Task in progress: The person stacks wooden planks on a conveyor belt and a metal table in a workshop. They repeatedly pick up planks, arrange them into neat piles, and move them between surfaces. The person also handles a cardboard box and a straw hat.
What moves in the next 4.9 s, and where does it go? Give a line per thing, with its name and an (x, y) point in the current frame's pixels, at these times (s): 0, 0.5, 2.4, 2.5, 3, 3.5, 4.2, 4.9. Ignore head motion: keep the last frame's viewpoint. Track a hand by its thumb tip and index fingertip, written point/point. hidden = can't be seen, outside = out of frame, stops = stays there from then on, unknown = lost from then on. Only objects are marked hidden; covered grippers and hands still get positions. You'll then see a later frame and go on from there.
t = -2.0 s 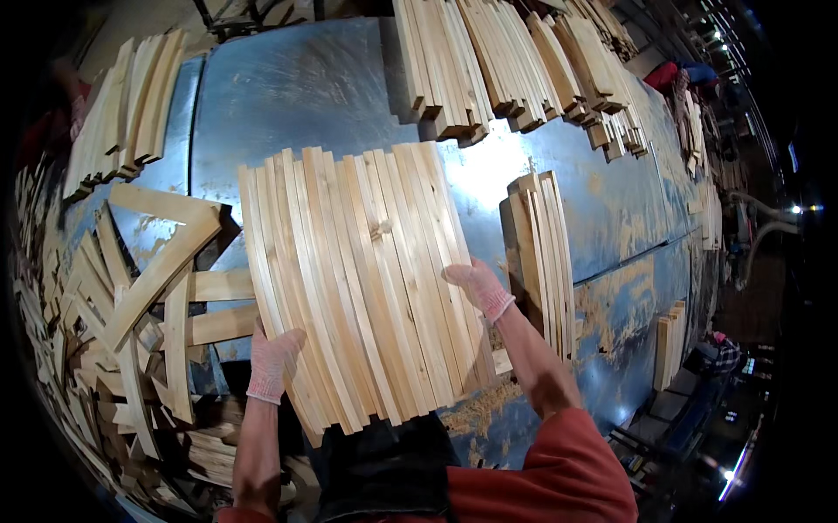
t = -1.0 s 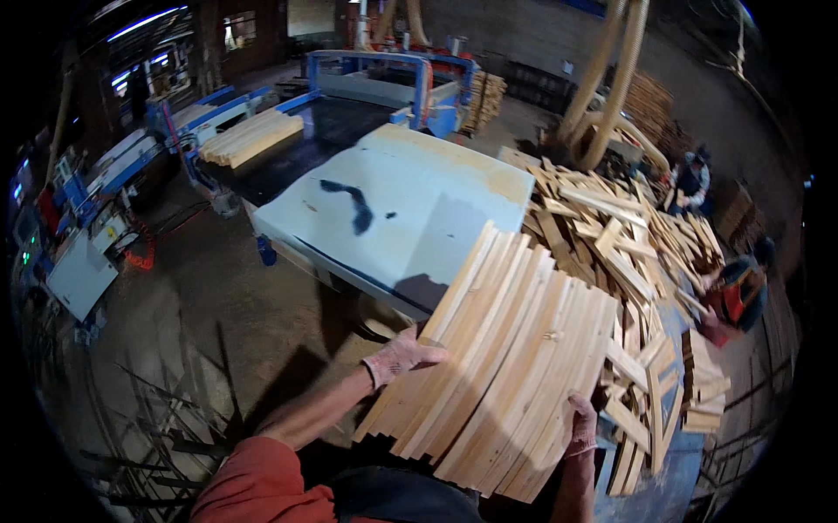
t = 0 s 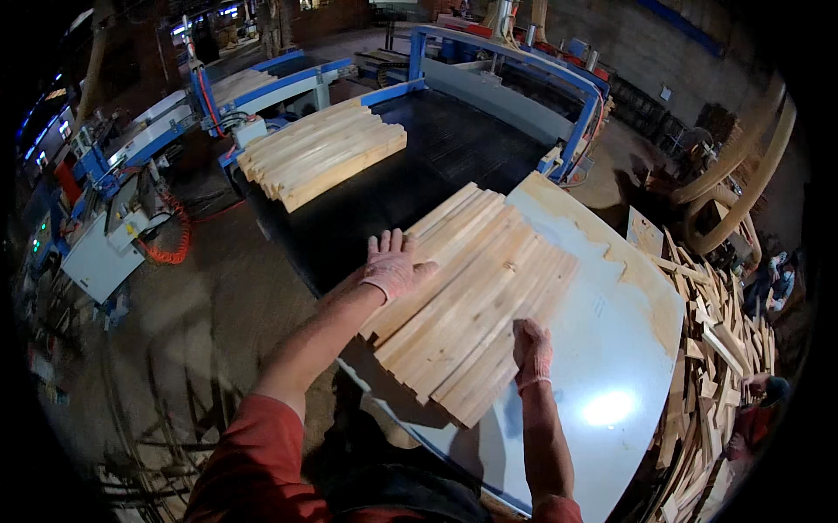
wide bundle of pale wooden slats: (461, 298) (381, 202) (441, 158) (441, 158) hidden hidden hidden hidden
left hand: (432, 264)/(408, 232) (363, 190)/(352, 166) (295, 434)/(320, 447) (329, 493)/(347, 504) outside outside outside unknown
right hand: (522, 326)/(518, 334) (438, 234)/(449, 240) (342, 457)/(359, 437) (366, 515)/(381, 493) outside outside unknown

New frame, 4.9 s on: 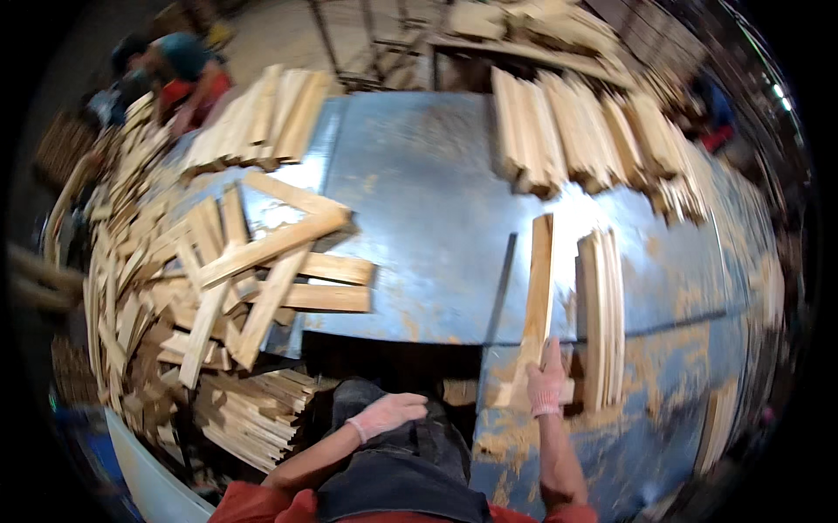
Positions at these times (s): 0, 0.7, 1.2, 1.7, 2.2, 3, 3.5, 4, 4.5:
single pale wooden plank: (538, 294) (247, 177) (231, 172) (236, 152) (236, 152) (236, 152) (236, 152) (236, 152) hidden
wide bundle of uneven wooden slats: (553, 131) (553, 131) (553, 131) (553, 131) (544, 143) (526, 147) (473, 179) (403, 176) (228, 361)
left hand: (424, 411)/(423, 401) (264, 241)/(263, 247) (219, 194)/(221, 199) (364, 166)/(360, 166) (463, 155)/(450, 141) (486, 114)/(482, 114) (427, 165)/(423, 177) (330, 201)/(338, 192) (226, 500)/(220, 469)
right hand: (532, 368)/(553, 338) (347, 286)/(360, 272) (433, 287)/(436, 283) (586, 178)/(603, 178) (602, 146)/(618, 157) (589, 169)/(591, 167) (540, 191)/(536, 194) (509, 173)/(504, 172) (267, 333)/(263, 322)

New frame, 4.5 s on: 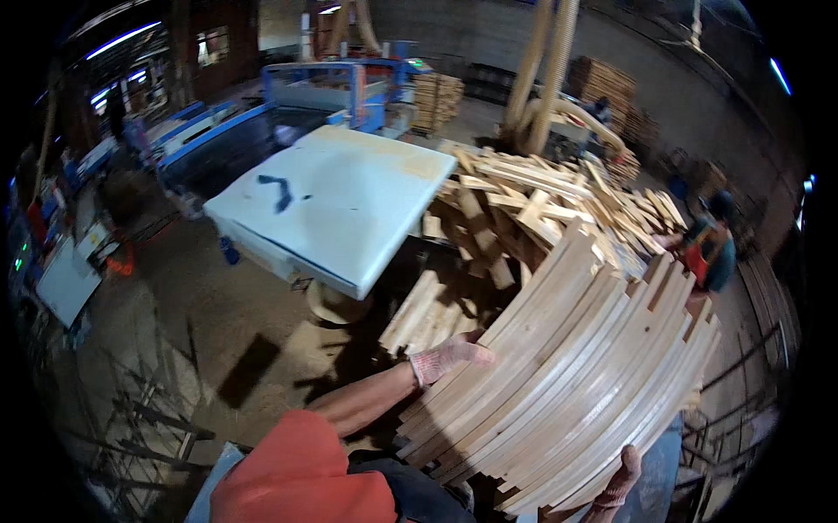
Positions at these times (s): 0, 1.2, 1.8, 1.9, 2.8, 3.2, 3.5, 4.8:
wide bundle of uneven wooden slats: (570, 379) (322, 226) (265, 176) (254, 171) (221, 136) (229, 129) hidden hidden
left hand: (487, 358)/(497, 350) (286, 184)/(276, 193) (246, 146)/(240, 140) (239, 144)/(233, 138) (213, 138)/(211, 135) (243, 137)/(250, 135) (264, 183)/(277, 187) (427, 454)/(432, 454)
right hand: (632, 449)/(625, 438) (378, 223)/(379, 225) (283, 163)/(281, 165) (271, 158)/(269, 161) (221, 144)/(227, 150) (212, 167)/(213, 169) (237, 246)/(253, 252) (375, 501)/(374, 495)

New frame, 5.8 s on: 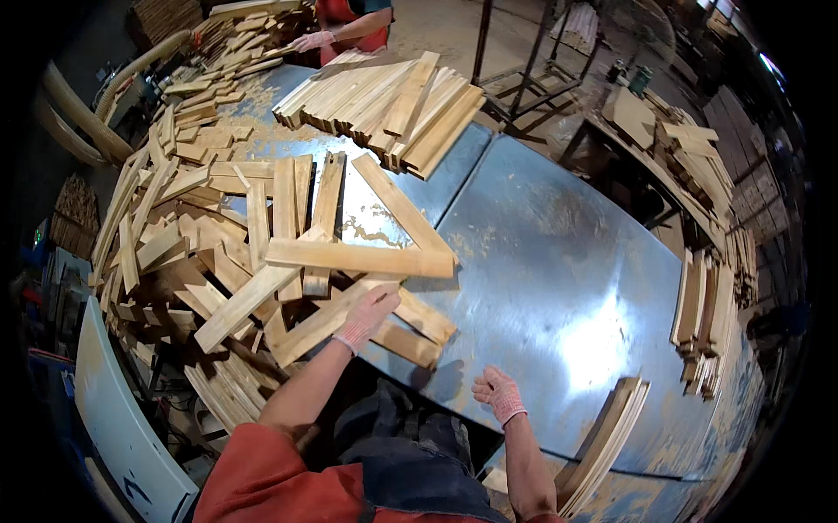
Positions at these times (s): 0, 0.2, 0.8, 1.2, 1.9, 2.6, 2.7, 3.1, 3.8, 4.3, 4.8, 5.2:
flat tan wooden plank: (401, 209) (399, 205) (377, 218) (382, 234) (382, 234) (382, 234) (382, 234) (382, 234) (382, 234) hidden hidden hidden
narrow bundle of wooden slats: (429, 120) (429, 120) (429, 120) (429, 120) (463, 129) (574, 246) (585, 273) (580, 352) (584, 401) (598, 413) (588, 448) (421, 484)
broad knotty wooden plank: (411, 93) (411, 93) (411, 93) (411, 93) (455, 109) (579, 213) (590, 242) (592, 332) (597, 389) (620, 399) (607, 437) (426, 475)
slim pale wooden plank: hidden hidden (410, 118) (410, 118) (454, 132) (564, 240) (574, 268) (568, 340) (575, 394) (592, 412) (578, 449) outside
left hand: (397, 298)/(400, 293) (407, 239)/(413, 213) (379, 226)/(382, 213) (354, 133)/(333, 141) (422, 158)/(406, 162) (540, 267)/(519, 252) (546, 297)/(524, 280) (525, 385)/(510, 352) (540, 417)/(523, 391) (564, 425)/(560, 396) (537, 475)/(534, 429) (408, 520)/(381, 485)
right hand: (489, 371)/(484, 369) (488, 334)/(484, 335) (485, 257)/(479, 264) (478, 211)/(493, 200) (486, 172)/(499, 169) (564, 306)/(569, 307) (567, 335)/(574, 337) (538, 418)/(550, 416) (574, 432)/(585, 428) (594, 426)/(592, 435) (593, 460)/(589, 455) (494, 478)/(495, 475)

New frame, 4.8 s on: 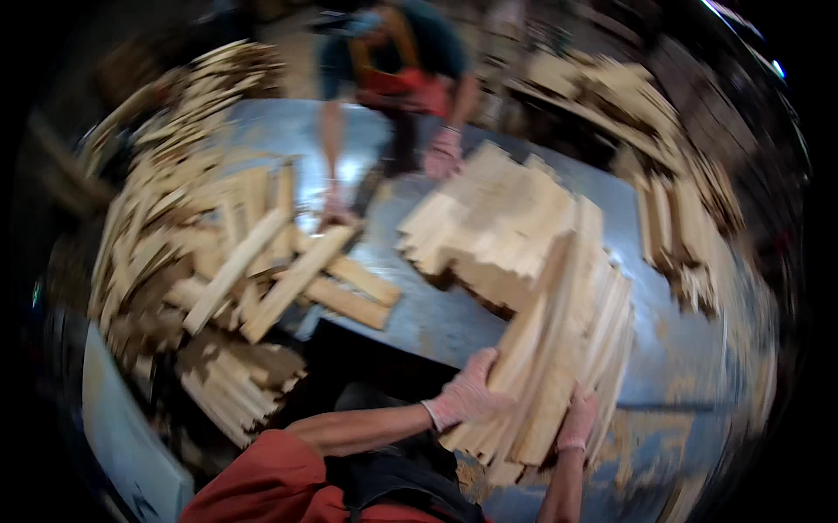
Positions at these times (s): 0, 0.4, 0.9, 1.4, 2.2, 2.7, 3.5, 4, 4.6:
narrow bundle of wooden slats: (557, 360) (393, 388) (171, 462) (144, 479) (127, 481) (131, 474) (128, 507) (131, 514) (131, 514)
broad knotty wooden plank: (566, 333) (398, 359) (165, 441) (138, 476) (122, 493) (135, 507) hidden hidden hidden
slim pale wooden plank: (543, 360) (355, 445) (190, 463) (160, 492) (131, 498) (138, 506) hidden hidden (132, 498)
left hand: (510, 401)/(494, 352) (374, 464)/(344, 425) (194, 513)/(183, 501) (138, 498)/(165, 506) (115, 496)/(111, 484) unknown
right hand: (578, 383)/(574, 381) (455, 403)/(460, 405) (181, 459)/(183, 447) (142, 480)/(140, 464) (126, 477)/(124, 466) (124, 473)/(123, 458) (125, 510)/(125, 499) unknown

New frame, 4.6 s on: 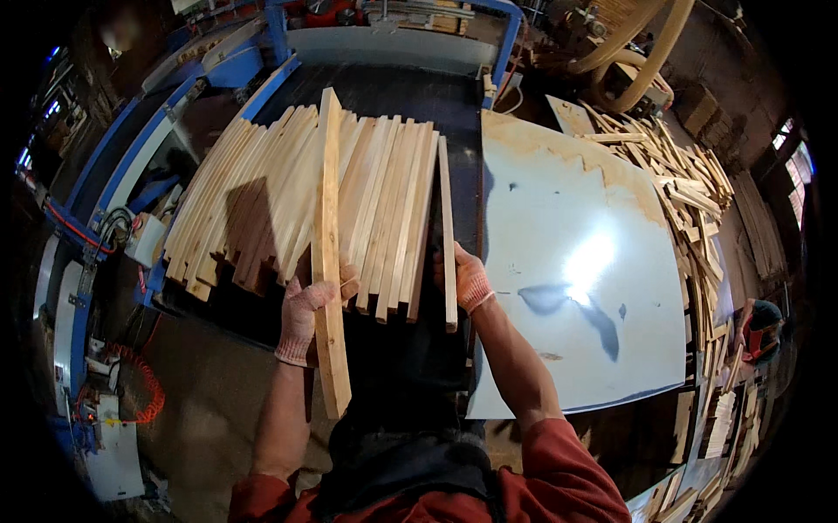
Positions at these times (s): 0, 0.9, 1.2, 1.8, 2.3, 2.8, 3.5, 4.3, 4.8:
broad knotty wooden plank: (329, 251) (486, 299) (657, 346) (658, 404) (639, 327) (647, 332) hidden hidden hidden
left hand: (325, 285)/(334, 253) (502, 337)/(483, 289) (644, 401)/(650, 361) (679, 380)/(683, 366) (679, 357)/(683, 345) (678, 351)/(678, 341) (713, 397)/(713, 387) (711, 393)/(719, 377) (714, 402)/(716, 388)
right hand: (455, 239)/(439, 244) (502, 342)/(490, 318) (611, 430)/(627, 409) (638, 448)/(639, 446) (634, 368)/(631, 369) (643, 375)/(636, 371) (698, 455)/(695, 458) (703, 457)/(701, 461) (705, 460)/(701, 461)

